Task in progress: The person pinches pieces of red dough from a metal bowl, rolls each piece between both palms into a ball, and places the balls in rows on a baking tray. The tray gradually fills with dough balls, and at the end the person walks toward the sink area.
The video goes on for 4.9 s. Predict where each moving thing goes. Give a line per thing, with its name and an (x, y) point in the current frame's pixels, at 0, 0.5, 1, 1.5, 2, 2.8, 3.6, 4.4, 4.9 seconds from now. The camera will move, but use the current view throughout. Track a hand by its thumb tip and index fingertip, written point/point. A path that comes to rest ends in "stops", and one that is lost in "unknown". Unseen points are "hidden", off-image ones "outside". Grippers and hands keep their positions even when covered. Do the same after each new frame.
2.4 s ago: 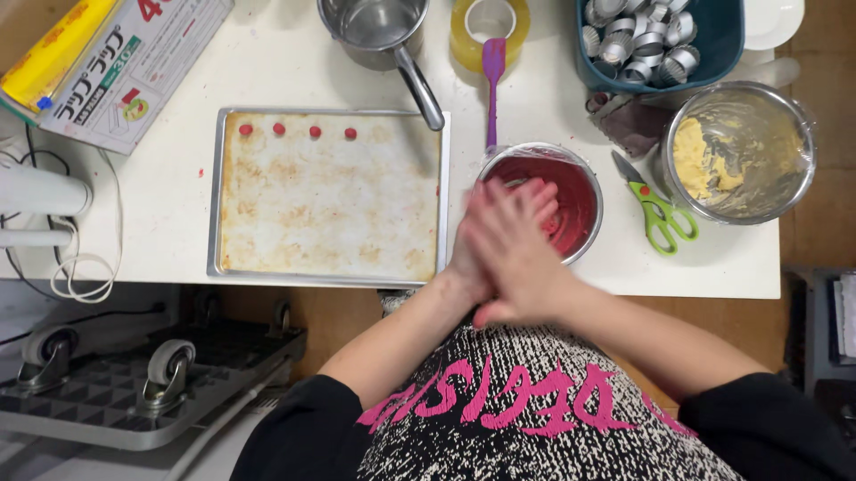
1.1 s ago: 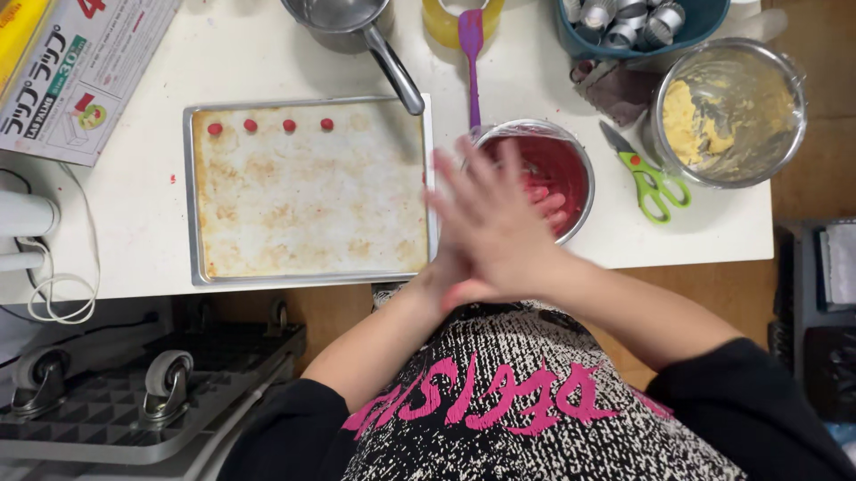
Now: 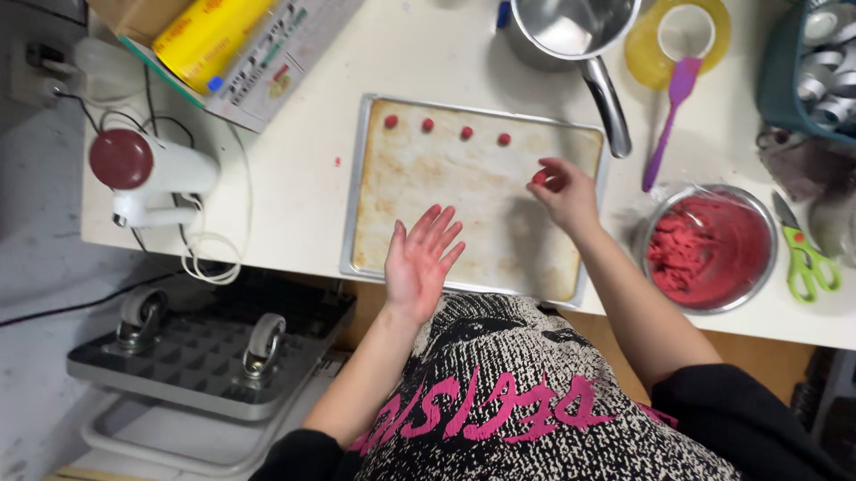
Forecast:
red dough ball: (539, 178) (540, 147) (545, 147) (549, 151) (543, 144) stops
left hand: (399, 221)/(440, 206) (409, 191)/(451, 191) (417, 190)/(458, 194) (417, 191)/(457, 195) (417, 192)/(456, 195) (419, 195)/(459, 199) (527, 238)/(540, 240) (565, 250)/(579, 244) (599, 234)/(613, 229)
right hand: (528, 185)/(538, 162) (543, 175)/(556, 154) (545, 171)/(555, 163) (547, 184)/(561, 164) (552, 181)/(566, 158) (548, 182)/(562, 149) (708, 279)/(733, 256) (616, 227)/(629, 214) (673, 251)/(675, 228)

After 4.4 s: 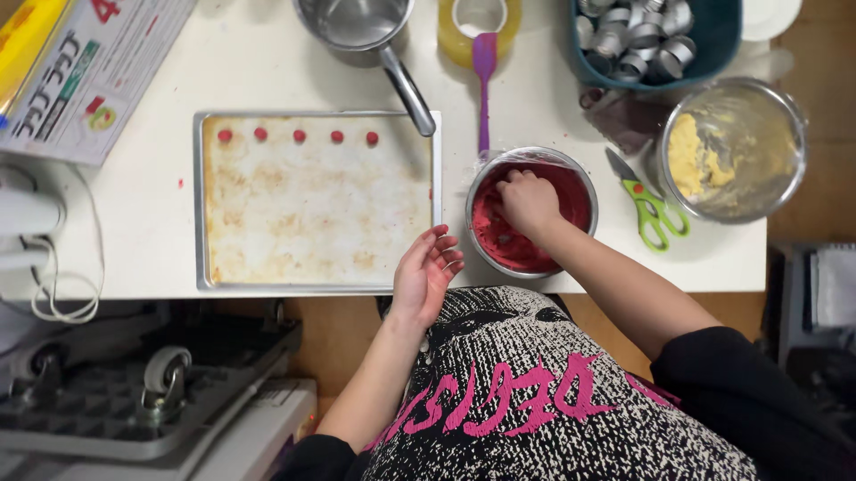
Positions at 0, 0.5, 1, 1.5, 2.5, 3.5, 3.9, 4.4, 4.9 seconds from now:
red dough ball: hidden hidden (509, 261) (493, 276) hidden hidden hidden hidden hidden
left hand: (428, 238)/(444, 230) (453, 216)/(470, 210) (504, 213)/(537, 217) (471, 225)/(505, 208) (365, 210)/(420, 192) (277, 212)/(363, 200) (265, 202)/(360, 193) (281, 196)/(367, 190) (294, 197)/(372, 194)
right hand: (496, 209)/(506, 194) (526, 223)/(526, 200) (546, 250)/(542, 215) (489, 307)/(470, 222) (347, 281)/(347, 191) (256, 336)/(222, 239) (249, 331)/(215, 230) (264, 288)/(260, 187) (293, 285)/(280, 195)

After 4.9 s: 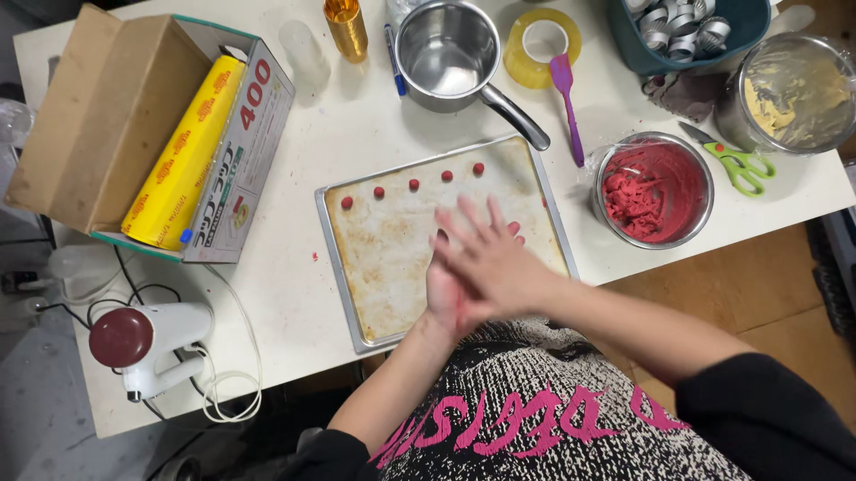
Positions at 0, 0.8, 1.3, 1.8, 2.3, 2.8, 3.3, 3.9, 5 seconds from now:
red dough ball: hidden hidden hidden (472, 283) (488, 273) (512, 172) (511, 165) stops
left hand: (439, 236)/(498, 217) (443, 237)/(494, 212) (440, 249)/(510, 225) (440, 222)/(507, 216) (448, 234)/(506, 227) (370, 250)/(421, 237) (381, 242)/(427, 230) (430, 258)/(446, 271) (524, 243)/(541, 236)
right hand: (451, 320)/(425, 238) (445, 338)/(417, 249) (434, 360)/(398, 269) (506, 296)/(504, 264) (496, 297)/(496, 274) (515, 189)/(516, 173) (527, 189)/(518, 171) (558, 261)/(557, 253) (577, 240)/(565, 224)

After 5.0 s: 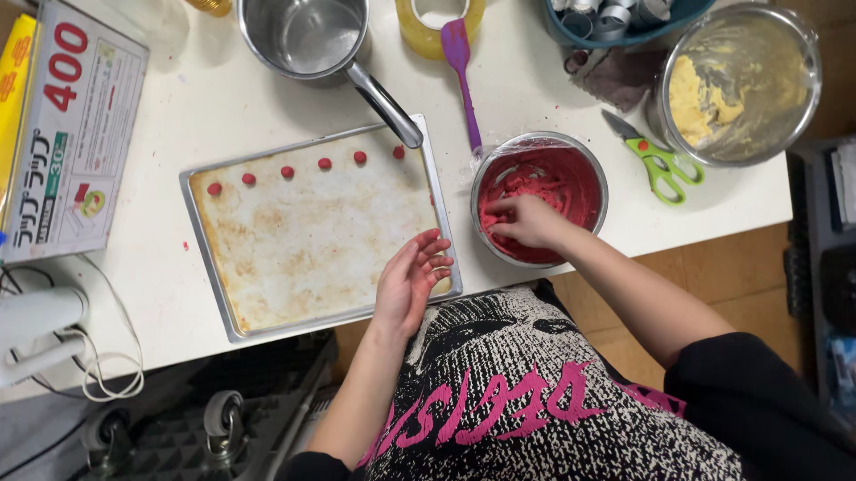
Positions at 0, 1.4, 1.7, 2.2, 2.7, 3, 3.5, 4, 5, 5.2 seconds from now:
red dough ball: hidden (518, 234) (482, 236) (429, 239) (456, 233) (506, 232) (493, 231) (491, 238) (542, 281) hidden
left hand: (413, 243)/(437, 233) (501, 202)/(520, 203) (439, 199)/(454, 203) (423, 224)/(424, 202) (441, 208)/(458, 193) (494, 207)/(512, 186) (475, 213)/(491, 188) (476, 221)/(483, 187) (510, 236)/(549, 221) (474, 233)/(518, 211)
right hand: (495, 230)/(488, 210) (550, 242)/(545, 223) (538, 199)/(537, 187) (489, 226)/(486, 214) (520, 217)/(507, 212) (518, 241)/(518, 215) (530, 241)/(528, 203) (505, 243)/(509, 215) (531, 310)/(528, 213) (495, 332)/(476, 235)

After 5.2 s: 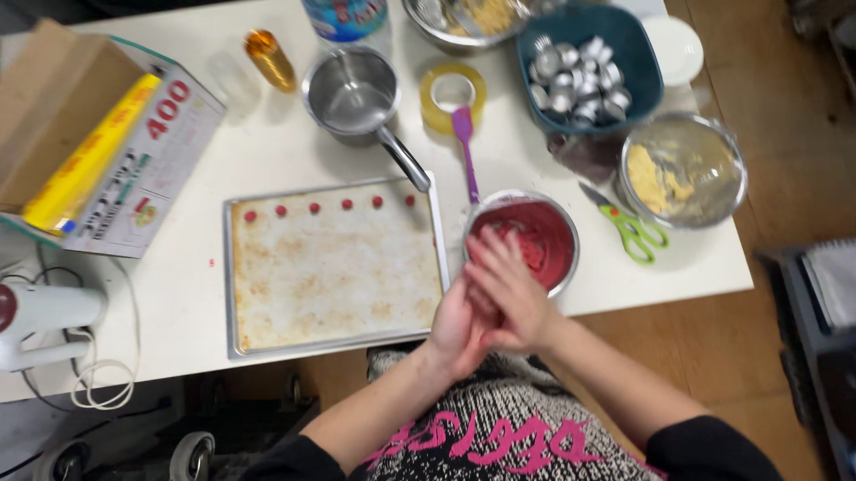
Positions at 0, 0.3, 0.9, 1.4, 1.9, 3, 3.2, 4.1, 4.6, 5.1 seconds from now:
left hand: (468, 264)/(507, 251) (425, 260)/(459, 246) (342, 260)/(399, 252) (337, 255)/(387, 243) (349, 259)/(403, 254) (395, 268)/(435, 252) (425, 253)/(485, 259) (483, 226)/(528, 228) (416, 250)/(448, 242) (432, 265)/(465, 259)
right hand: (482, 346)/(469, 260) (421, 305)/(412, 240) (332, 340)/(335, 257) (303, 342)/(312, 262) (287, 354)/(278, 280) (372, 309)/(396, 233) (373, 370)/(368, 285) (517, 258)/(520, 200) (530, 325)/(536, 296) (525, 317)/(528, 303)

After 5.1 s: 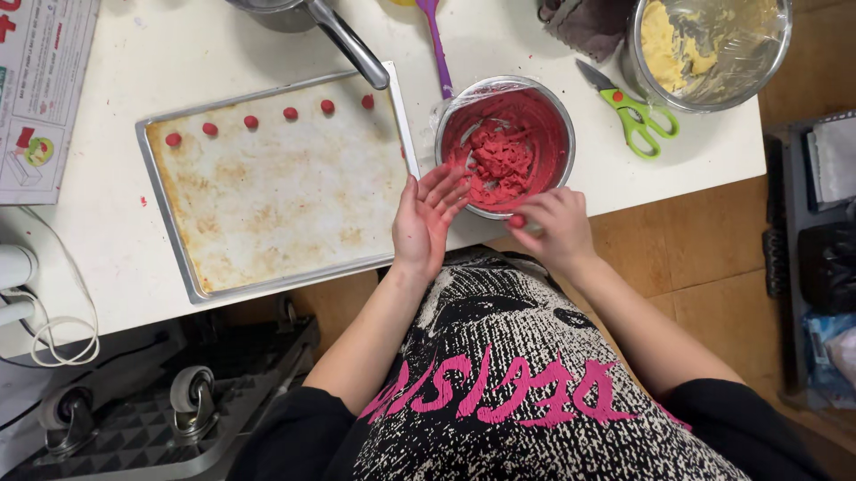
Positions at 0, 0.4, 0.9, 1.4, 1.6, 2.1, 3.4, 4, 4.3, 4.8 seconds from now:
red dough ball: (516, 220) (505, 225) hidden hidden hidden hidden (406, 237) (241, 187) (217, 176) (220, 176)
left hand: (407, 179)/(446, 168) (483, 162)/(539, 169) (490, 145)/(547, 125) (477, 145)/(533, 121) (462, 137)/(512, 121) (455, 126)/(518, 105) (367, 191)/(426, 164) (187, 275)/(226, 249) (153, 289)/(196, 264) (158, 276)/(202, 255)
right hand: (516, 227)/(520, 211) (518, 236)/(515, 192) (471, 248)/(471, 152) (453, 233)/(447, 126) (455, 229)/(456, 118) (448, 230)/(431, 129) (428, 248)/(418, 220) (263, 190)/(261, 169) (251, 179)/(239, 157) (273, 182)/(251, 157)

